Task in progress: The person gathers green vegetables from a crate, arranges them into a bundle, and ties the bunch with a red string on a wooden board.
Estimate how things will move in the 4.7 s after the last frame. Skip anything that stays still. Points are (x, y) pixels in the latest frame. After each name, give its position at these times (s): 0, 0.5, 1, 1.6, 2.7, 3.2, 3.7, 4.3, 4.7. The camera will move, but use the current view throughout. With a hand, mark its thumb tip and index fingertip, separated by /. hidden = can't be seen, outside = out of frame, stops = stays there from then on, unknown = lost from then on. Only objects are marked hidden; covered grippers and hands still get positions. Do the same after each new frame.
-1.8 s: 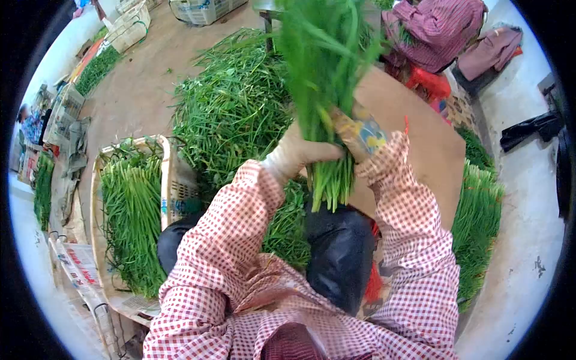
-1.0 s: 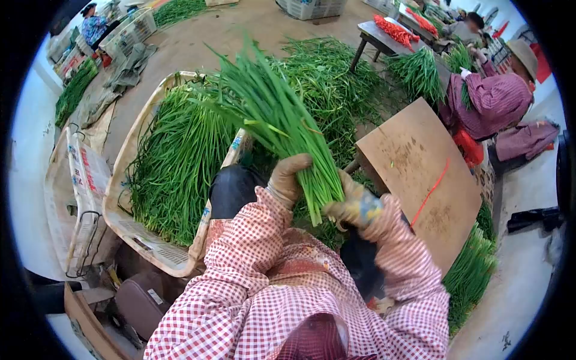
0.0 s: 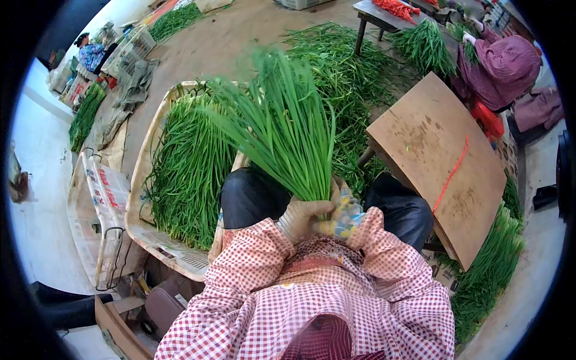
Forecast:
bunch of green chives: (288, 135) (305, 140) (290, 138) (305, 137) (306, 146) (309, 145) (289, 146) (192, 146) (248, 156)
left hand: (331, 207)/(334, 183) (319, 227)/(330, 196) (307, 228)/(315, 202) (318, 228)/(323, 197) (306, 229)/(317, 201) (315, 225)/(321, 205) (280, 232)/(287, 203) (211, 222)/(216, 202) (253, 216)/(263, 198)
right hand: (313, 219)/(322, 173) (322, 195)/(314, 173) (354, 168)/(351, 161) (337, 165)/(342, 155) (332, 183)/(336, 162) (325, 193)/(321, 181) (365, 110)/(364, 104) (368, 175)/(371, 169) (340, 147)/(338, 150)

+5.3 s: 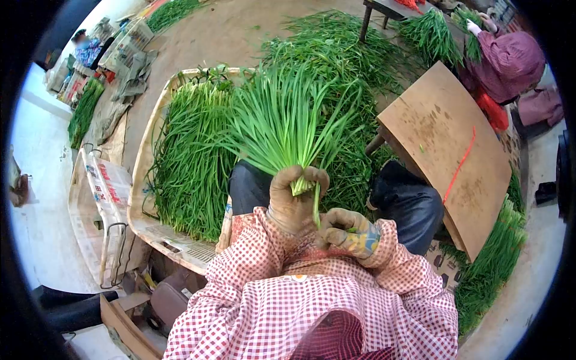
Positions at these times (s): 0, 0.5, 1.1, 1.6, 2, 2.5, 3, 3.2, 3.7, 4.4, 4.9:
bunch of green chives: (288, 130) (300, 115) (302, 120) (302, 137) (288, 148) (253, 141) (246, 142) (252, 141) (263, 139) (240, 133) (287, 81)
left hand: (293, 168)/(301, 172) (305, 184)/(318, 162) (317, 211)/(324, 184) (302, 237)/(314, 201) (290, 234)/(302, 207) (264, 233)/(269, 206) (265, 234)/(268, 211) (267, 232)/(267, 213) (267, 234)/(273, 212) (224, 227)/(234, 195) (238, 134)/(234, 111)
right hand: (327, 238)/(323, 238) (337, 177)/(327, 165) (335, 168)/(332, 168) (336, 169)/(333, 151) (365, 144)/(359, 144) (427, 97)/(427, 93) (324, 149)/(330, 121) (328, 156)/(332, 126) (325, 146)/(321, 123) (375, 125)/(375, 125) (346, 197)/(342, 190)

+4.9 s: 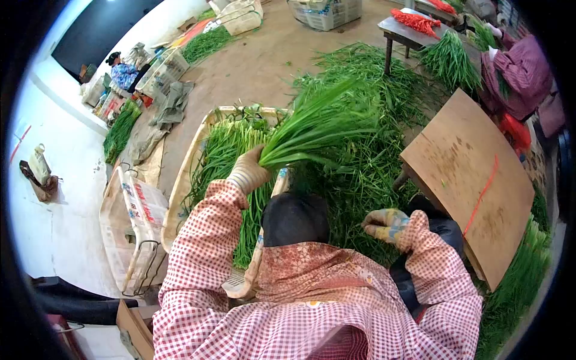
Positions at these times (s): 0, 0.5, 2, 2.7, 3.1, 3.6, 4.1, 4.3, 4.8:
bunch of green chives: (315, 124) (335, 154) (334, 162) (285, 168) (295, 176) (291, 159) (327, 61) (314, 77) (344, 147)
left hand: (271, 173)/(268, 151) (285, 193)/(281, 175) (260, 169)/(280, 154) (210, 187)/(219, 168) (220, 196)/(229, 177) (214, 159)/(231, 140) (298, 92)/(294, 78) (346, 110)/(343, 111) (388, 209)/(390, 193)
right hand: (367, 232)/(365, 226) (355, 163)/(357, 147) (334, 181)/(334, 168) (384, 175)/(381, 171) (322, 192)/(319, 183) (372, 189)/(374, 182) (369, 250)/(367, 247) (367, 231)/(364, 230) (355, 192)/(372, 167)

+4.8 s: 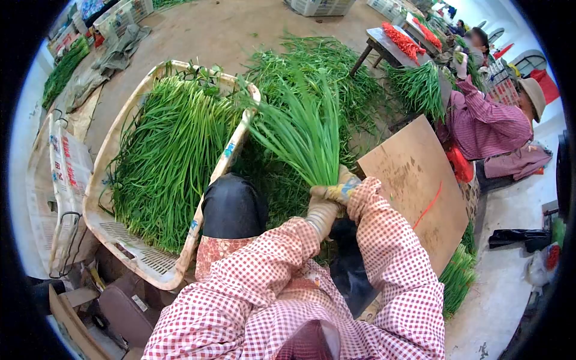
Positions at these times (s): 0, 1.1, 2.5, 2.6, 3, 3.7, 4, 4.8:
bunch of green chives: (306, 139) (375, 180) (421, 190) (421, 187) (411, 185) (398, 163) stops
bunch of green chives: hidden hidden hidden hidden hidden (186, 133) (193, 133) (188, 117)
red string: (429, 205) (429, 205) (414, 231) (417, 233) (405, 238) stops
left hand: (332, 210)/(336, 195) (389, 218)/(395, 211) (394, 262)/(408, 248) (388, 257)/(402, 242) (216, 150)/(188, 127) (185, 138)/(171, 119) (193, 144)/(181, 121) (183, 115)/(170, 97)
right hand: (312, 191)/(329, 167) (375, 257)/(382, 219) (428, 238)/(443, 225) (432, 233)/(447, 221) (407, 173)/(415, 156) (205, 124)/(223, 107) (188, 109)/(200, 101) (187, 99)/(195, 86)

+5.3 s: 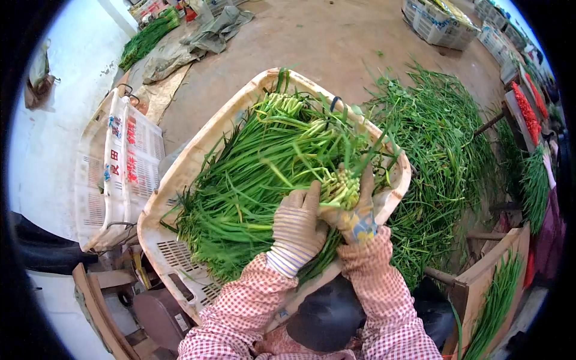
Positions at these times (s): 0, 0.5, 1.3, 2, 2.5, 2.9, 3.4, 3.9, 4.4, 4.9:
bunch of green chives: (331, 207) (335, 229) (299, 254) (296, 250) (294, 275) (327, 263) (486, 275) (506, 275) (416, 353) (416, 318)
cream plastic crate of chives: (268, 193) (268, 193) (266, 205) (273, 200) (261, 192) stops
left hand: (321, 220)/(316, 183) (339, 249)/(328, 197) (199, 292)/(170, 284) (179, 281)/(172, 281) (286, 243)/(288, 225) (337, 227)/(353, 193) (330, 218)/(348, 184) outside/(414, 335) (390, 336)/(441, 302) (401, 339)/(426, 300)
right hand: (322, 211)/(363, 160) (332, 244)/(353, 188) (348, 216)/(362, 193) (344, 214)/(355, 197) (311, 257)/(326, 235) (322, 260)/(334, 235) unknown

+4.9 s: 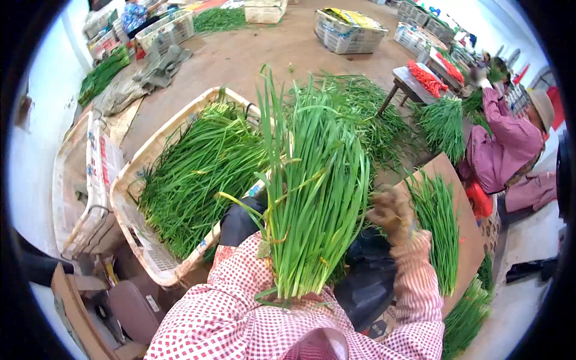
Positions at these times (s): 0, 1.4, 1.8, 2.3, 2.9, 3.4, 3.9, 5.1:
bunch of green chives: (311, 198) (328, 194) (317, 237) (299, 225) (295, 268) (294, 269) (289, 259) hidden
left hand: (291, 197)/(323, 195) (330, 237)/(331, 227) (301, 232)/(311, 231) (302, 236)/(310, 231) (265, 308)/(280, 284) (271, 307)/(287, 291) (285, 301)/(288, 281) unknown
right hand: (397, 204)/(380, 190) (327, 218)/(333, 206) (305, 252)/(312, 233) (303, 295)/(303, 273) (366, 235)/(347, 218) (377, 172)/(371, 174) (312, 258)/(317, 231) (328, 192)/(325, 191)

